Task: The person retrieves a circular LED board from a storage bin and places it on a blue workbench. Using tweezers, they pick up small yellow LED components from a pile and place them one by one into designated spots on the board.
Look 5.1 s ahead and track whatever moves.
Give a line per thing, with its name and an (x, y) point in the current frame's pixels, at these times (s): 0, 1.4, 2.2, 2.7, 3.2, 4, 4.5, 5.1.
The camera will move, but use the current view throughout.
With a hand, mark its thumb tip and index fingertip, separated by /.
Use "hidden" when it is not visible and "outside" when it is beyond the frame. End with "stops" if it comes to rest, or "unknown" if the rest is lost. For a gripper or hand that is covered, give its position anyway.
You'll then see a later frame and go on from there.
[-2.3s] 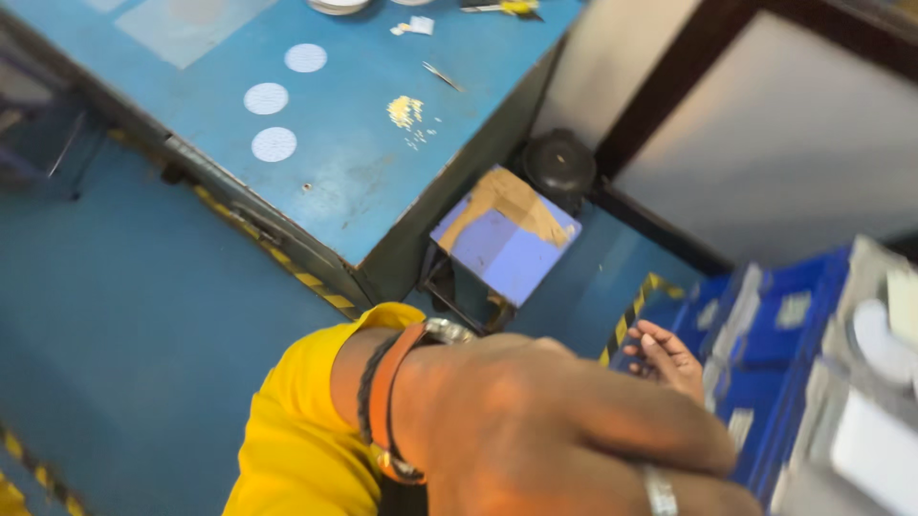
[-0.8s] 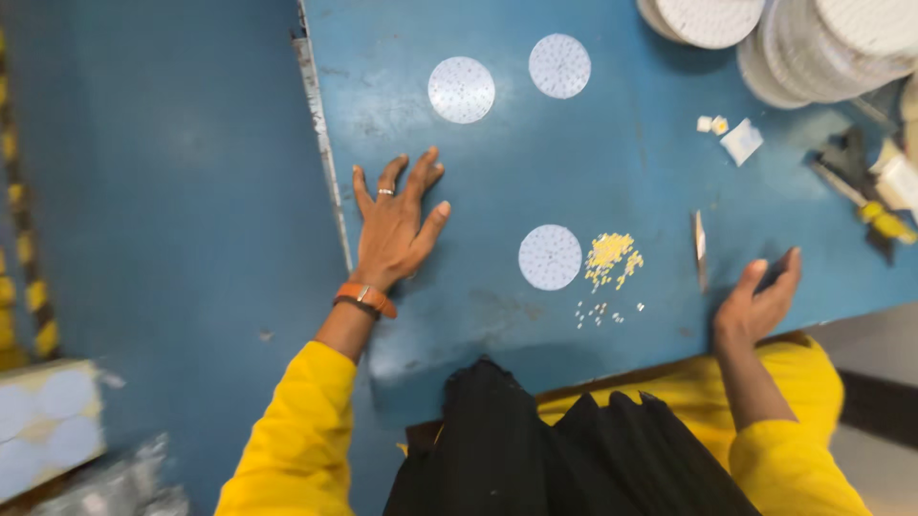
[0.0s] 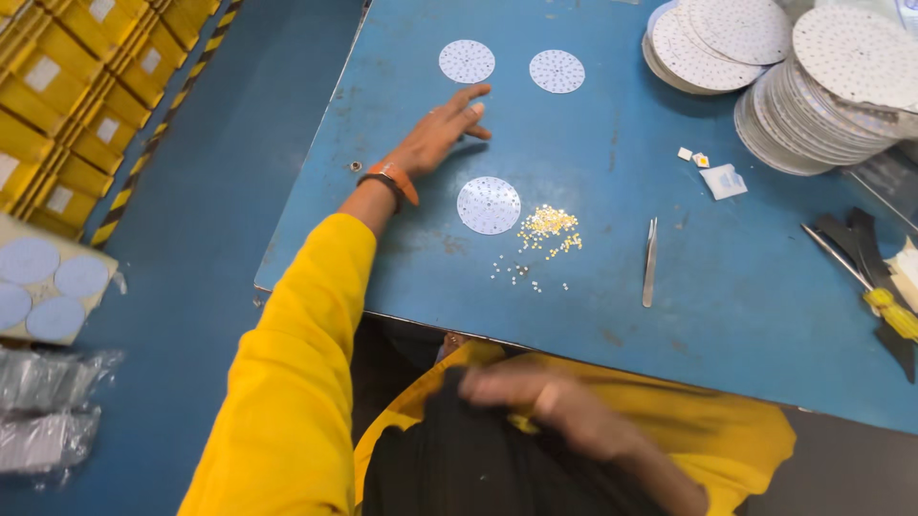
round white LED board: (489, 205) (453, 233) (478, 219) stops
metal tweezers: (650, 262) (650, 262) (650, 262) (650, 262) (619, 290) (674, 278) (630, 348) (633, 368)
pile of yellow LED chips: (549, 226) (543, 199) (579, 195) (587, 184) stops
left hand: (479, 104)/(490, 86) (366, 234)/(380, 219) (427, 111)/(436, 124) (472, 149)/(494, 168) (473, 148)/(494, 167) (470, 146)/(487, 167) (473, 153)/(495, 171) (472, 155)/(497, 169)
right hand: (542, 406)/(478, 379) (546, 311)/(537, 230) (542, 279)/(558, 203) (667, 246)/(632, 227) (623, 263)/(609, 248) (639, 243)/(647, 230) (582, 289)/(584, 270) (586, 298)/(590, 284)

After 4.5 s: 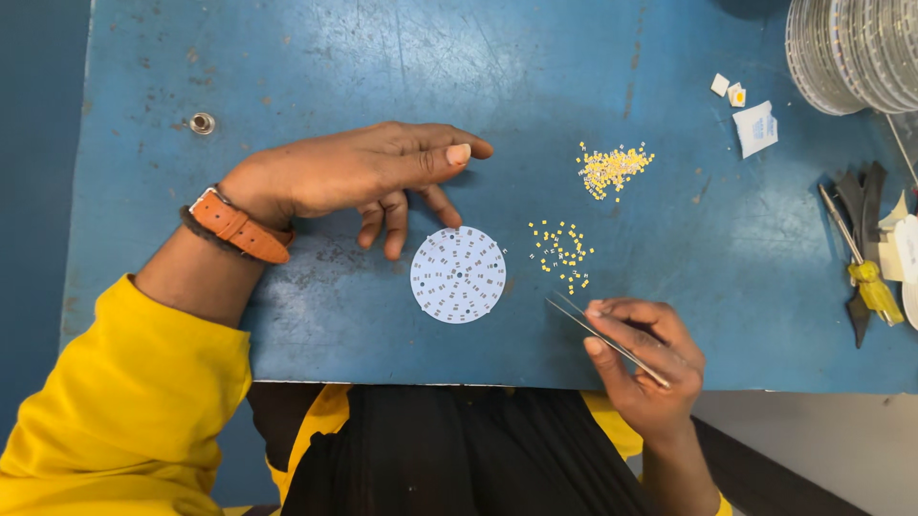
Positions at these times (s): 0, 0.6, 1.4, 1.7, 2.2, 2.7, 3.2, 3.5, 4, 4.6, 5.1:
metal tweezers: (610, 341) (606, 340) (616, 335) (610, 334) (628, 337) (604, 343) (561, 374) (535, 385) (590, 368) (615, 352) (608, 354)
tiny yellow LED chip: hidden hidden hidden hidden (572, 283) (556, 316) (503, 315) (494, 317) stops
left hand: (461, 151)/(483, 143) (459, 157)/(487, 144) (450, 160)/(469, 146) (433, 160)/(458, 151) (444, 170)/(480, 159) (486, 210)/(515, 173) (508, 225)/(530, 183) (510, 232)/(530, 185) (494, 235)/(524, 190) (502, 236)/(522, 194) (489, 241)/(512, 199)
right hand: (590, 334)/(598, 314) (589, 334)/(597, 315) (594, 328)/(608, 318) (590, 327)/(605, 318) (617, 334)/(616, 325) (617, 345)/(607, 345) (548, 361)/(558, 350) (525, 370)/(539, 365) (572, 357)/(586, 347) (596, 343)/(610, 334) (592, 349)/(605, 339)

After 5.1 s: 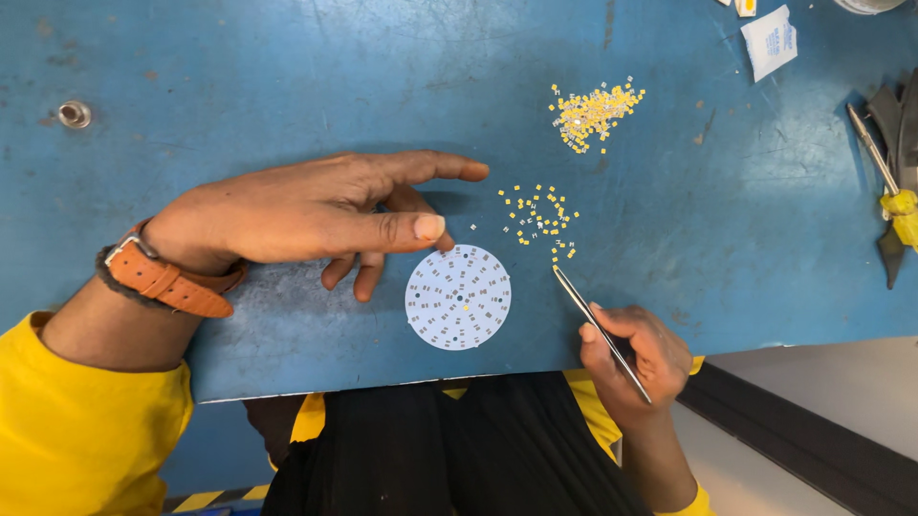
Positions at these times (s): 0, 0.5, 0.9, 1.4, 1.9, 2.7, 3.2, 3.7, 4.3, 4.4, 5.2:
metal tweezers: (602, 335) (530, 381) (590, 351) (606, 325) (605, 324) (571, 341) (599, 296) (600, 301) (600, 301) (598, 316) (552, 318)
tiny yellow LED chip: (555, 267) (476, 316) stops
tiny yellow LED chip: hidden hidden hidden (555, 259) (557, 258) (484, 304) stops
tiny yellow LED chip: hidden hidden hidden hidden hidden hidden (519, 241) (519, 241) (518, 249) (513, 260) (438, 301)
left hand: (439, 232)/(477, 170) (451, 233)/(486, 163) (440, 235)/(487, 167) (448, 231)/(485, 167) (443, 234)/(484, 170) (451, 238)/(487, 166) (442, 240)/(485, 170) (449, 240)/(486, 169) (447, 242)/(485, 170) (443, 242)/(484, 174) (448, 238)/(494, 161)
right hand: (586, 327)/(600, 315) (516, 365)/(530, 360) (570, 335)/(584, 324) (592, 314)/(608, 302) (590, 315)/(605, 303) (552, 340)/(562, 316) (580, 291)/(590, 271) (577, 298)/(586, 277) (578, 297)/(588, 279) (571, 308)/(580, 293) (532, 328)/(533, 301)

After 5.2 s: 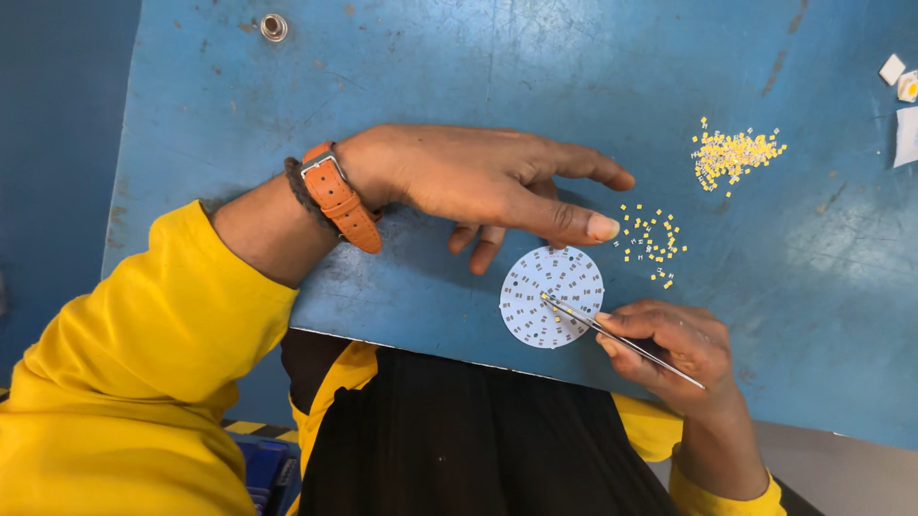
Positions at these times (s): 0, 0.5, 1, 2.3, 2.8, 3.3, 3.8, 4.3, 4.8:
metal tweezers: (624, 341) (692, 328) (682, 332) (691, 342) (683, 320) (685, 327) (612, 346) (609, 339) (660, 310)
tiny yellow LED chip: hidden (633, 258) (629, 268) (589, 310) stops
tiny yellow LED chip: hidden hidden hidden hidden (651, 248) (638, 255) (541, 290) stops
right hand: (601, 346)/(608, 319) (663, 318)/(676, 304) (659, 328)/(670, 314) (665, 328)/(673, 311) (660, 310)/(675, 298) (659, 317)/(671, 304) (588, 342)/(598, 322) (592, 336)/(600, 314) (644, 300)/(656, 285)

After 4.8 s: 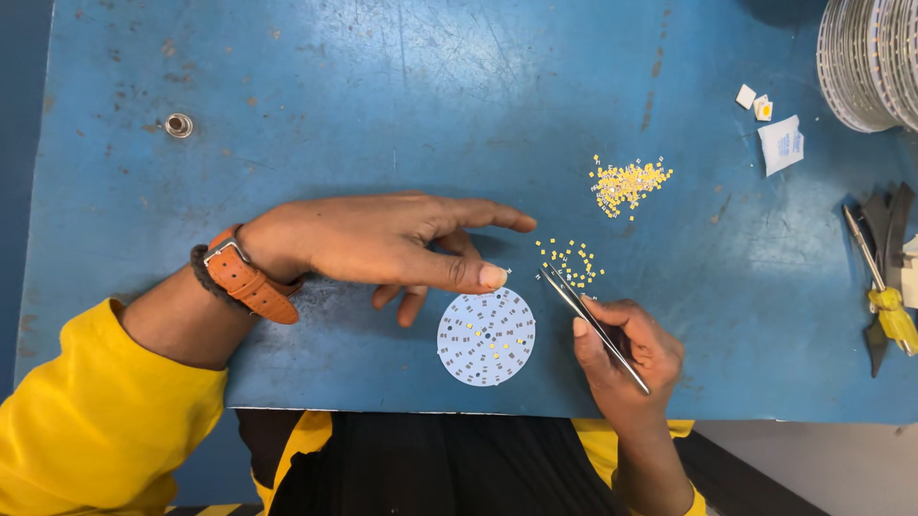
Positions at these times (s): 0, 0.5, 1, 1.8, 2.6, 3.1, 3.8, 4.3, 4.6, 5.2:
metal tweezers: (595, 328) (611, 383) (574, 418) (620, 366) (524, 388) (625, 365) (608, 369) (544, 387) (517, 375) (526, 367)
tiny yellow LED chip: (545, 265) (529, 343) (514, 357) stops
tiny yellow LED chip: hidden hidden hidden (587, 300) (474, 318) stops
tiny yellow LED chip: hidden hidden hidden hidden hidden hidden (567, 300) (494, 318) (466, 309) (464, 313)
left hand: (496, 285)/(529, 226) (506, 286)/(531, 219) (497, 283)/(525, 214) (493, 284)/(525, 220) (493, 279)/(521, 215) (490, 283)/(521, 219) (481, 276)/(519, 215) (487, 280)/(518, 210) stops
right hand: (579, 320)/(588, 304) (587, 370)/(595, 356) (554, 400)/(567, 391) (605, 359)/(616, 345) (506, 375)/(519, 359) (603, 353)/(611, 342) (593, 359)/(607, 344) (535, 371)/(547, 361) (501, 365)/(513, 350) (506, 361)/(516, 342)

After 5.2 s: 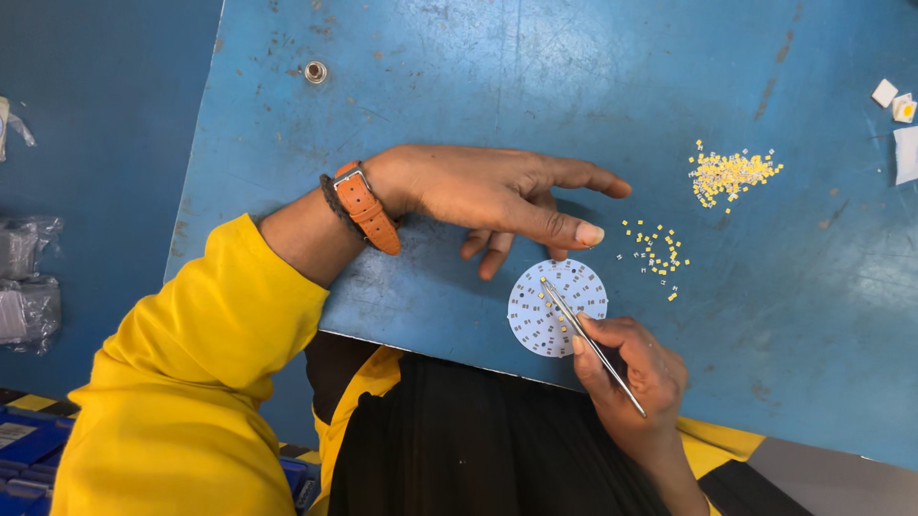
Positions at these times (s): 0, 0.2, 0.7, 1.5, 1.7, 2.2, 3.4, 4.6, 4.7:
metal tweezers: (595, 348) (613, 353) (657, 307) (587, 342) (587, 341) (646, 298) (672, 386) (665, 397) (698, 385)
tiny yellow LED chip: hidden hidden (633, 231) (541, 270) stops
tiny yellow LED chip: hidden hidden (623, 223) (623, 223) (623, 223) (623, 223) (595, 331) hidden hidden
right hand: (576, 340)/(589, 322) (598, 338)/(609, 319) (644, 297)/(654, 285) (567, 329)/(581, 316) (574, 328)/(590, 316) (630, 286)/(651, 274) (657, 375)/(661, 363) (654, 384)/(667, 367) (675, 370)/(689, 359)

